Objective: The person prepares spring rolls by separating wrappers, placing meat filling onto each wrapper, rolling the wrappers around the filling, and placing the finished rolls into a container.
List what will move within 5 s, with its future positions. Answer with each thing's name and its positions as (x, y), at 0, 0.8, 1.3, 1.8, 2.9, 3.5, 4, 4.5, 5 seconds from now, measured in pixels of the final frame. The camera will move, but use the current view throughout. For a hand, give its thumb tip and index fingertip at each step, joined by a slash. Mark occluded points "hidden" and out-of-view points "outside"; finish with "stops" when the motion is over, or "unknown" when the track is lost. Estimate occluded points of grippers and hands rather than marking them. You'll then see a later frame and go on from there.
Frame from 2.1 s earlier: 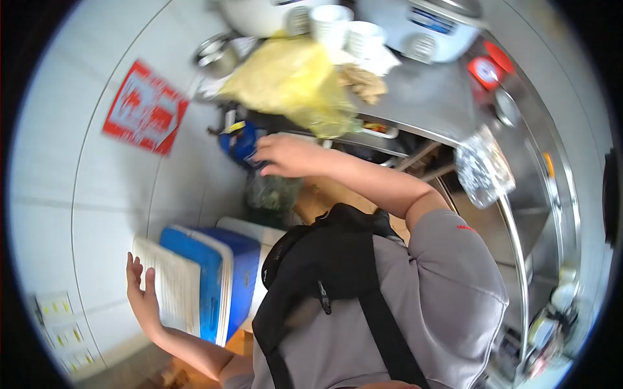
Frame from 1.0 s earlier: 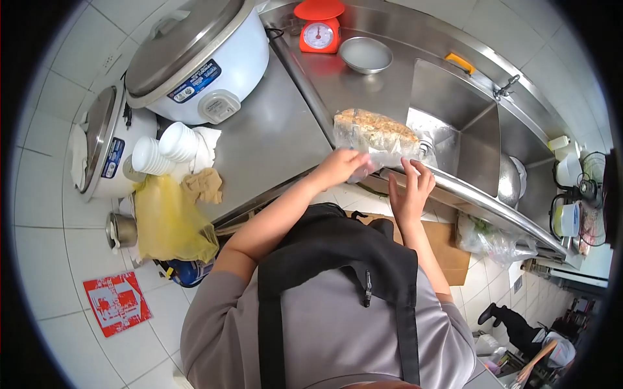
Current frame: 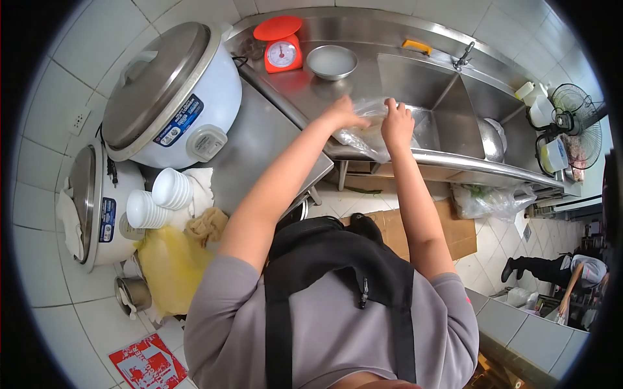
clear plastic bag of meat filling: (370, 131) (361, 120) (365, 115) (420, 90) (359, 111) (360, 114) stops
red kitchen scale: (281, 49) (281, 49) (281, 49) (281, 49) (281, 49) (281, 49) (282, 46) (283, 51) (296, 69)
shallow round metal bowl: (332, 62) (332, 62) (332, 62) (332, 62) (332, 62) (332, 62) (331, 65) (340, 66) (346, 63)
left hand: (363, 115)/(348, 106) (334, 108)/(337, 111) (338, 97)/(339, 101) (360, 61)/(371, 67) (330, 116)/(338, 98) (347, 127)/(340, 108) (295, 46)/(264, 45) (301, 47)/(274, 45) (316, 64)/(287, 63)
right hand: (388, 115)/(388, 103) (385, 114)/(377, 112) (380, 115)/(375, 111) (481, 96)/(465, 84) (390, 103)/(381, 98) (393, 113)/(382, 94) (355, 66)/(356, 62) (365, 64)/(365, 63) (351, 42)/(354, 44)

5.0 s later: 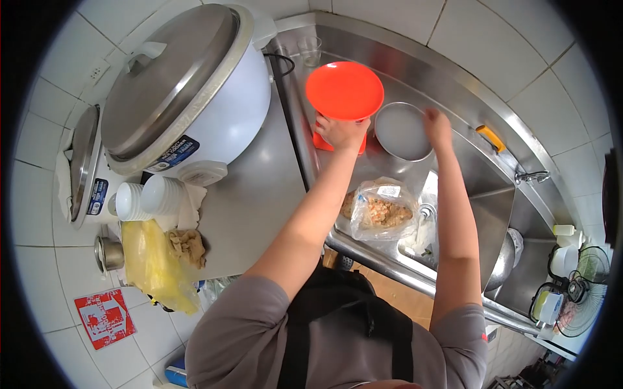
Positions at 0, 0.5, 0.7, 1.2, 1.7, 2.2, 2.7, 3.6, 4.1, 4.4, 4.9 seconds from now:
clear plastic bag of meat filling: (384, 209) (384, 209) (384, 209) (384, 209) (381, 209) (371, 223) stops
portion of meat filling: hidden hidden hidden hidden hidden (384, 221) (351, 90) (334, 96) stops
yellow plastic bag: (156, 265) (156, 265) (156, 265) (156, 265) (156, 265) (156, 265) (156, 265) (149, 266) (144, 269) (141, 265) (142, 260)
stack of round spring roll wrappers: hidden hidden hidden hidden hidden hidden hidden hidden hidden (142, 275) (147, 263)
left hand: (367, 119)/(334, 101) (371, 119)/(337, 102) (365, 130)/(333, 111) (371, 240)/(375, 231) (363, 245)/(365, 235) (324, 256)/(323, 244) (260, 249)/(242, 238) (173, 287)/(178, 286) (147, 274)/(145, 264) (143, 282)/(133, 272) (149, 264)/(146, 264)
right hand: (423, 110)/(426, 111) (403, 70)/(408, 75) (465, 114)/(468, 110) (446, 243)/(447, 241) (378, 217)/(381, 205) (381, 218)/(380, 207) (330, 82)/(334, 76) (322, 44)/(326, 39) (149, 276)/(148, 266) (156, 273)/(156, 248) (156, 279)/(152, 265)

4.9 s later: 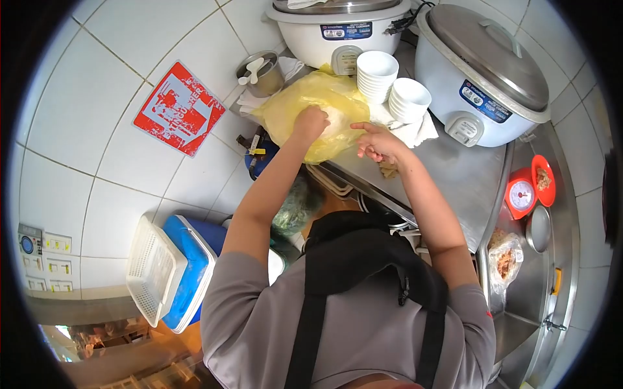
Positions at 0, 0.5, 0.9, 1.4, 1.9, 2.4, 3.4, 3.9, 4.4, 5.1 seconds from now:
yellow plastic bag: (314, 113) (315, 114) (313, 115) (314, 113) (322, 117) (340, 142) stops
stack of round spring roll wrappers: (329, 121) (327, 121) (329, 119) (331, 121) (320, 116) (255, 36) (315, 118) stops
thin white spring roll wrapper: hidden hidden hidden hidden hidden hidden hidden (316, 115) (374, 85) (474, 200)
left hand: (328, 123)/(324, 120) (316, 109)/(313, 109) (336, 128)/(326, 113) (328, 122)/(324, 114) (312, 111)/(308, 105) outside (334, 143)/(329, 137) (328, 115)/(327, 116) (347, 36)/(361, 40) (443, 189)/(447, 176)
right hand: (358, 142)/(353, 128) (356, 138)/(349, 124) (356, 141)/(349, 127) (361, 138)/(353, 124) (364, 144)/(353, 135) (463, 157)/(448, 148) (457, 179)/(446, 176) (475, 189)/(463, 181) (523, 204)/(513, 191) (549, 269)/(547, 259)

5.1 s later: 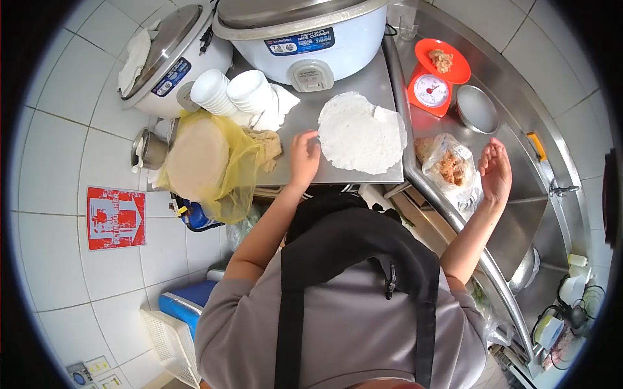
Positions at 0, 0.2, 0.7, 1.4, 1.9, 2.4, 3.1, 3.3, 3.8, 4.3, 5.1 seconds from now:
thin white spring roll wrapper: (361, 133) (364, 132) (443, 151) hidden hidden hidden hidden hidden hidden hidden hidden
thin white spring roll wrapper: hidden hidden hidden hidden hidden (196, 160) (197, 164) (200, 163) (151, 161) (335, 137) (343, 147)
left hand: (320, 146)/(316, 132) (349, 146)/(345, 138) (412, 143)/(416, 133) (194, 152)/(196, 147) (210, 164)/(206, 159) (208, 173)/(206, 169) (199, 166)/(199, 163) (193, 165)/(193, 161) (123, 128)/(127, 118) (300, 78)/(300, 72) (304, 149)/(296, 130)
right hand: (500, 149)/(490, 138) (473, 135)/(464, 127) (472, 154)/(473, 147) (482, 206)/(482, 211) (506, 120)/(505, 112) (460, 115)/(457, 103) (211, 156)/(207, 157) (213, 166)/(210, 165) (170, 123)/(175, 93) (374, 118)/(378, 121) (315, 137)/(300, 134)

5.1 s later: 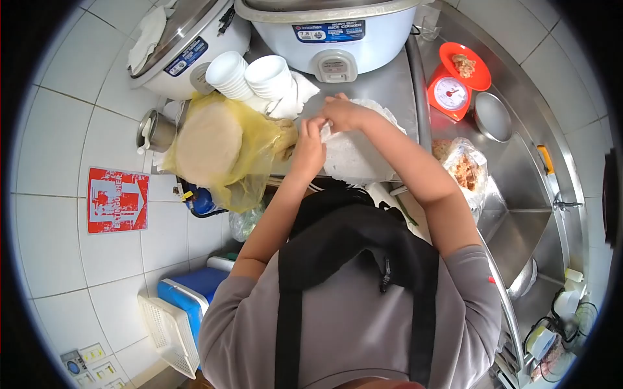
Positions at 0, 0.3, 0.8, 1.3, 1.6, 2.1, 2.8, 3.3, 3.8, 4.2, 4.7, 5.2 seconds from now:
portion of meat filling: (463, 65) (463, 65) (463, 65) (463, 65) (463, 65) (463, 65) (463, 65) (463, 65) (459, 64) (458, 65) (392, 110) (377, 131)
thin white spring roll wrapper: (362, 142) (337, 131) (382, 131) (384, 131) (376, 133) stops
left hand: (324, 141)/(318, 120) (339, 165)/(336, 160) (347, 128)/(349, 119) (360, 133)/(348, 124) (342, 138)/(325, 120) (432, 172)/(438, 158) (432, 169)/(438, 157) (370, 147)/(373, 136) (342, 158)/(341, 146) (260, 206)/(260, 202) (339, 133)/(340, 124) (377, 137)/(377, 130)
right hand: (335, 129)/(320, 125) (334, 102)/(333, 89) (424, 129)/(430, 120) (406, 148)/(410, 138) (452, 154)/(454, 148) (450, 171)/(452, 156) (458, 168)/(458, 160) (464, 167)/(461, 162) (461, 68)/(451, 51) (459, 76)/(452, 65) (393, 123)/(382, 109) (384, 137)/(382, 129)

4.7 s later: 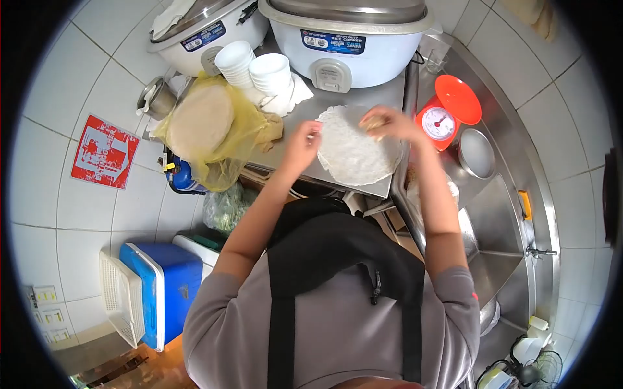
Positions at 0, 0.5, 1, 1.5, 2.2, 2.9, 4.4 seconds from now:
portion of meat filling: (374, 124) (357, 143) (356, 141) (361, 142) (358, 143) (340, 140) (374, 147)
left hand: (318, 135)/(321, 127) (355, 147)/(356, 141) (346, 152)/(355, 133) (352, 151)/(358, 124) (350, 147)/(356, 135) (330, 143)/(336, 132) (382, 156)/(385, 142)
right hand: (372, 136)/(364, 121) (361, 149)/(362, 141) (358, 153)/(362, 135) (427, 128)/(426, 112) (363, 147)/(366, 143) (339, 145)/(342, 138) (383, 160)/(388, 145)

